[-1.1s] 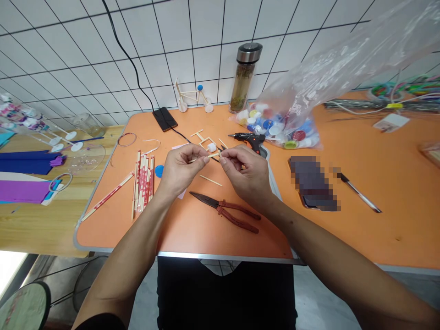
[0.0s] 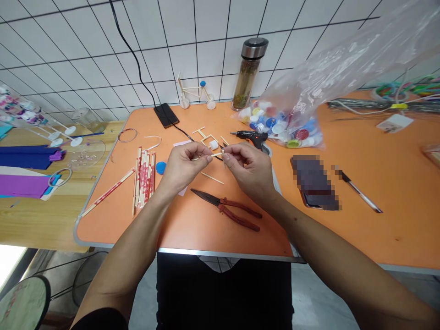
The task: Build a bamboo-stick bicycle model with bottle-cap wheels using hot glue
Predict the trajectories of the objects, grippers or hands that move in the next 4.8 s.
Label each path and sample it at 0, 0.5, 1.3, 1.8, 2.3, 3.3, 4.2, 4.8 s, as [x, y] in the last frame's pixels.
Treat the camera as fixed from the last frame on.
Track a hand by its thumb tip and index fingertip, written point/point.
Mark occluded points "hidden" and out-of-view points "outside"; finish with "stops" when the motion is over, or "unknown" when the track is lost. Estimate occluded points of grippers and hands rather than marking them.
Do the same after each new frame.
left hand: [214, 158]/[211, 159] [213, 160]/[212, 160] [213, 161]/[212, 162] [213, 160]/[212, 161] [212, 159]/[209, 159] [213, 160]/[211, 161] [223, 150]/[216, 148] [218, 143]/[213, 153]
right hand: [224, 155]/[222, 156] [224, 156]/[222, 158] [222, 156]/[222, 159] [220, 155]/[221, 158] [224, 154]/[218, 155] [222, 156]/[221, 159] [227, 145]/[229, 148] [222, 149]/[225, 152]

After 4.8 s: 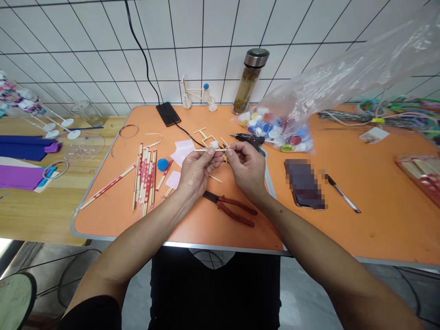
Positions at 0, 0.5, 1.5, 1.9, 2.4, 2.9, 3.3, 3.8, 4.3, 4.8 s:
T-shaped bamboo stick piece: [214, 150] [213, 150] [213, 151] [213, 151] [213, 151] [209, 147] [205, 145] [194, 139] stops
left hand: [221, 143]/[215, 152] [221, 144]/[214, 152] [221, 145]/[215, 153] [219, 146]/[215, 152] [216, 146]/[214, 151] [208, 146]/[210, 148] [206, 142]/[206, 146] [196, 136]/[196, 140] stops
right hand: [225, 148]/[226, 152] [224, 148]/[226, 152] [225, 149]/[226, 153] [225, 148]/[227, 153] [224, 148]/[226, 151] [221, 150]/[225, 147] [229, 145]/[228, 144] [235, 156]/[232, 157] [262, 141]/[260, 139] [249, 148]/[260, 136]

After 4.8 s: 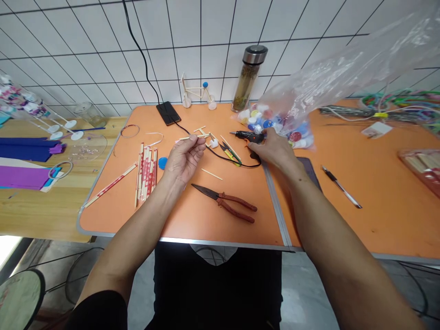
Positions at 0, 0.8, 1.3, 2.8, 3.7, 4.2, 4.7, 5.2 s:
black hot glue gun: [252, 138] [261, 114] [268, 115] [238, 138] stops
left hand: [197, 135]/[197, 138] [204, 132]/[198, 135] [197, 128]/[191, 130] stops
right hand: [249, 146]/[261, 133] [258, 129]/[262, 126] [255, 135]/[259, 127] [241, 146]/[239, 150] [238, 148]/[236, 150] [238, 148]/[237, 150] [238, 149]/[237, 149] [238, 150]/[235, 146]

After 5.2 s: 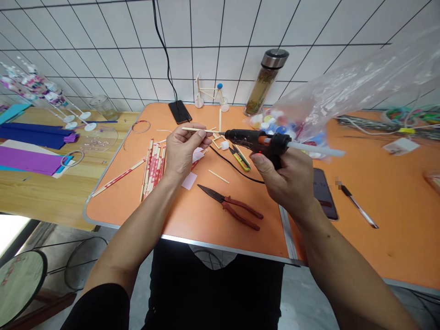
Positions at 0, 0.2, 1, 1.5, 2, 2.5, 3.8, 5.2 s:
black hot glue gun: [263, 144] [262, 144] [263, 142] [263, 143] [264, 144] [264, 143] [277, 137] [257, 148]
right hand: [251, 154]/[247, 149] [251, 153]/[248, 149] [252, 152]/[248, 149] [252, 154]/[249, 152] [252, 154]/[248, 150] [252, 155]/[247, 151] [263, 148]/[257, 152] [246, 159]/[245, 151]

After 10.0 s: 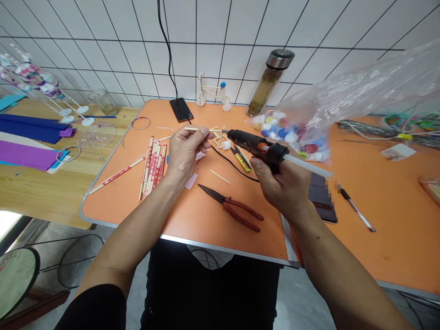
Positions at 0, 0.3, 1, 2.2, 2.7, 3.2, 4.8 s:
black hot glue gun: [263, 148] [265, 148] [264, 149] [258, 152] [258, 152] [259, 150] [282, 133]
left hand: [213, 122]/[204, 133] [213, 121]/[204, 133] [213, 123]/[206, 131] [220, 129]/[212, 133] [212, 124]/[206, 130] [209, 121]/[201, 132] [210, 124]/[204, 135]
right hand: [251, 160]/[249, 147] [252, 159]/[252, 147] [253, 160]/[252, 146] [248, 162]/[248, 145] [248, 162]/[246, 146] [248, 162]/[247, 144] [269, 147]/[262, 145]

